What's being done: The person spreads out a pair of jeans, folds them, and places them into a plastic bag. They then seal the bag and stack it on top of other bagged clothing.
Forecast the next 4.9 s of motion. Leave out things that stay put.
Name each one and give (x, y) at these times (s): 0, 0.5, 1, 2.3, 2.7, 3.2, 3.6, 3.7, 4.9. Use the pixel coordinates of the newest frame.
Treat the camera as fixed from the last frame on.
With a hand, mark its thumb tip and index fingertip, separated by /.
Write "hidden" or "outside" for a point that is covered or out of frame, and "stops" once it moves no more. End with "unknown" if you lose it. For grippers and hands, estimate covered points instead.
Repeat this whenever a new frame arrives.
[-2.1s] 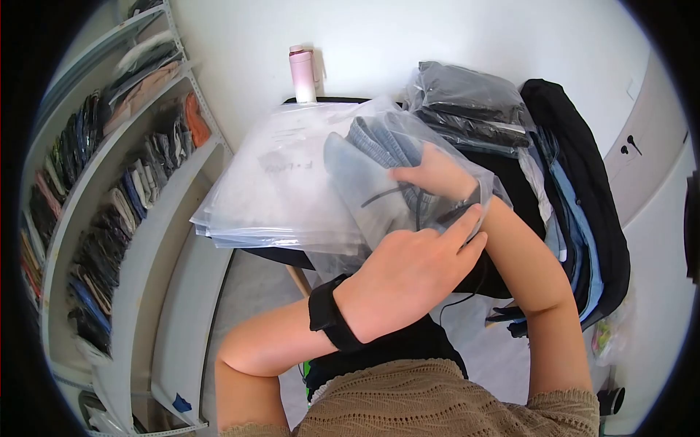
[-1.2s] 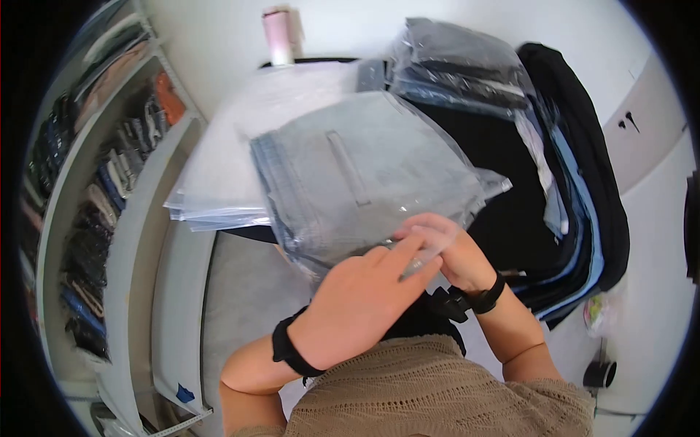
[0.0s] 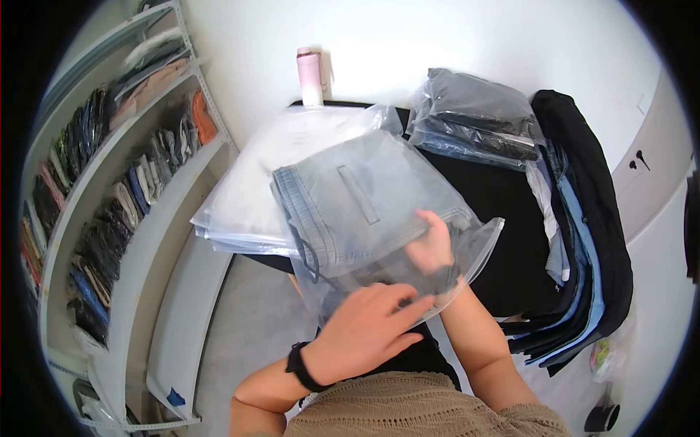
folded light blue jeans: (370, 202) (358, 193) (348, 167) (346, 165) (337, 173) (331, 171) stops
clear plastic zip bag: (377, 229) (365, 236) (355, 232) (355, 230) (353, 231) (350, 229) (349, 245) (363, 247) (357, 245)
left hand: (412, 336)/(429, 301) (331, 333)/(332, 332) (337, 354)/(327, 357) (339, 360)/(327, 362) (338, 354)/(326, 360) (319, 352)/(307, 357) (238, 336)/(248, 334) (256, 339)/(277, 339) (401, 320)/(394, 347)
right hand: (417, 219)/(409, 208) (361, 221)/(350, 224) (353, 192)/(351, 195) (356, 182)/(356, 185) (353, 189)/(353, 190) (391, 224)/(388, 215) (487, 299)/(479, 303) (485, 290)/(473, 295) (477, 291)/(480, 305)

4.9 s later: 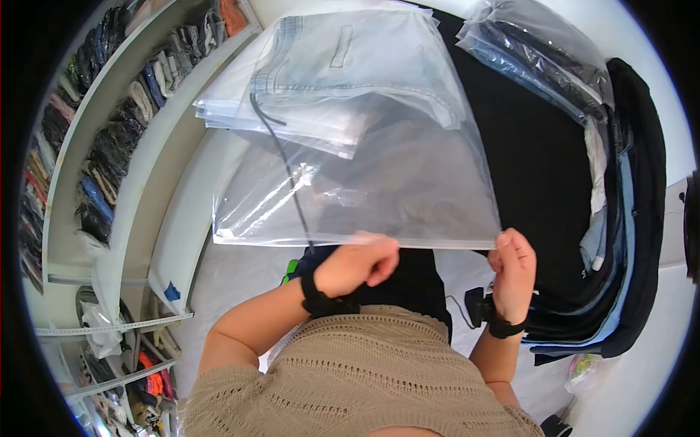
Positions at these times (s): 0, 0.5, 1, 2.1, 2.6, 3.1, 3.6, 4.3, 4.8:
clear plastic zip bag: (361, 131) (344, 138) (337, 143) (337, 119) (342, 103) (346, 120) (351, 141) (353, 125) (368, 138)
left hand: (394, 241)/(378, 274) (332, 254)/(329, 278) (296, 255)/(293, 242) (265, 216)/(291, 199) (247, 178)/(278, 155) (253, 227)/(272, 215) (338, 252)/(339, 236) (227, 200)/(213, 161) (255, 161)/(262, 136)
right hand: (501, 236)/(499, 256) (512, 234)/(509, 254) (518, 231)/(513, 249) (520, 230)/(515, 247) (517, 228)/(515, 247) (532, 225)/(527, 242) (526, 229)/(522, 247) (526, 226)/(524, 245) (573, 228)/(568, 236)

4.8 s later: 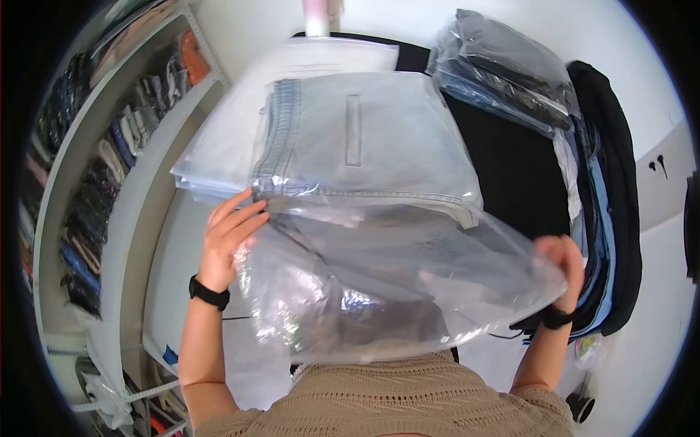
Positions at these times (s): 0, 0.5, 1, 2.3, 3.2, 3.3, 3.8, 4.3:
folded light blue jeans: (363, 137) (377, 134) (371, 140) (358, 138) stops
clear plastic zip bag: (377, 213) (380, 190) (375, 171) (373, 142) (362, 141) (358, 140) (354, 139) (354, 145)
left hand: (259, 241)/(264, 217) (265, 243)/(266, 221) (265, 248)/(267, 218) (246, 125)/(255, 162) (245, 142)/(243, 166) (220, 118)/(206, 110) (320, 192)/(326, 132) unknown
right hand: (560, 253)/(556, 259) (477, 254)/(472, 208) (485, 262)/(480, 209) (493, 151)/(476, 173) (388, 193)/(394, 147) (385, 191)/(389, 146) unknown

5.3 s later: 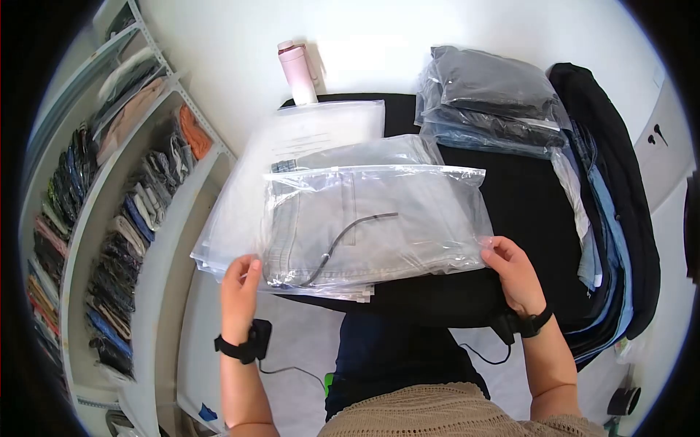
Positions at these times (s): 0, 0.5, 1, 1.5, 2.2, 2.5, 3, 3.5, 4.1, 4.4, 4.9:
folded light blue jeans: (370, 213) (365, 223) (367, 225) (357, 225) (357, 225) (357, 225) (357, 225) (357, 225) (357, 225) (367, 224) (371, 224)
clear plastic zip bag: (372, 215) (364, 227) (367, 227) (363, 228) (359, 229) (354, 231) (356, 229) (363, 227) (357, 229) (360, 230) (364, 230)
left hand: (259, 264)/(255, 257) (244, 262)/(250, 272) (274, 252)/(263, 218) unknown
right hand: (484, 255)/(479, 241) (484, 244)/(479, 250) (471, 238)/(468, 246) (484, 237)/(495, 181) (411, 251)/(381, 207) (404, 248)/(380, 207) unknown

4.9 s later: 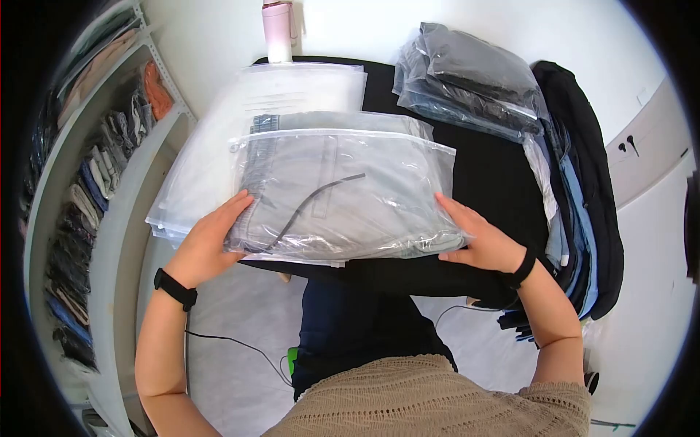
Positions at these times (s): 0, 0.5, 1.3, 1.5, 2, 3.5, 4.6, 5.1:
folded light blue jeans: (345, 186) (346, 173) (496, 166) (491, 168) (475, 168) (471, 194) (479, 192) (466, 199)
clear plastic zip bag: (345, 188) (351, 176) (507, 169) (502, 170) (483, 169) (474, 196) (480, 194) (466, 201)
left hand: (242, 259)/(249, 198) (236, 234)/(249, 197) (427, 104)/(426, 81) (413, 98)/(405, 75) (409, 180)/(415, 142) (410, 227)/(401, 205) (371, 201)/(380, 196) (370, 203)/(375, 199)
right hand: (448, 261)/(439, 197) (449, 217)/(442, 205) (589, 209)/(577, 205) (556, 236)/(571, 194) (539, 230)/(541, 200) (535, 241)/(549, 229) (561, 221)/(558, 218) (548, 237)/(545, 226)

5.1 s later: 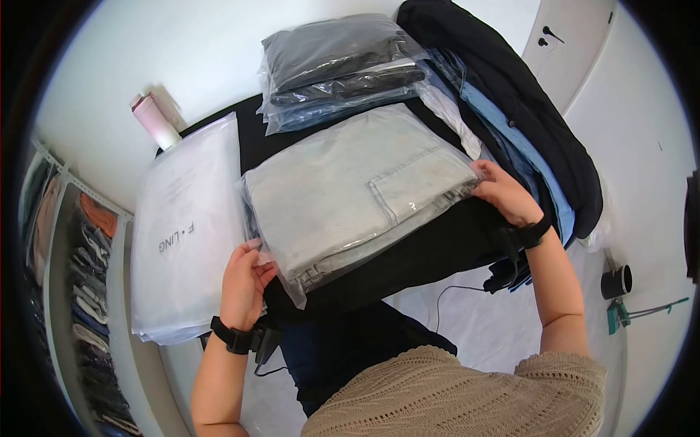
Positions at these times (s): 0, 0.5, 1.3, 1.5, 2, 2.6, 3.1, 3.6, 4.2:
folded light blue jeans: (355, 194) (347, 192) (361, 54) (342, 3) (339, 23) (348, 26) stops
clear plastic zip bag: (355, 197) (348, 194) (361, 58) (343, 8) (340, 29) (344, 33) (346, 31) (349, 22) (349, 22)
left hand: (257, 251)/(263, 243) (288, 260)/(265, 239) (235, 67)/(223, 57) (260, 20)/(251, 23) (272, 49)/(261, 57) (273, 52)/(264, 60) (273, 51)/(264, 60) (289, 65)/(259, 31) (319, 86)/(335, 45)
right hand: (472, 185)/(467, 173) (448, 169)/(436, 172) (496, 46)/(476, 38) outside/(420, 1) (392, 70)/(393, 76) (351, 96)/(350, 98) (348, 98)/(346, 100) (351, 105)/(349, 108) (346, 101)/(343, 106)

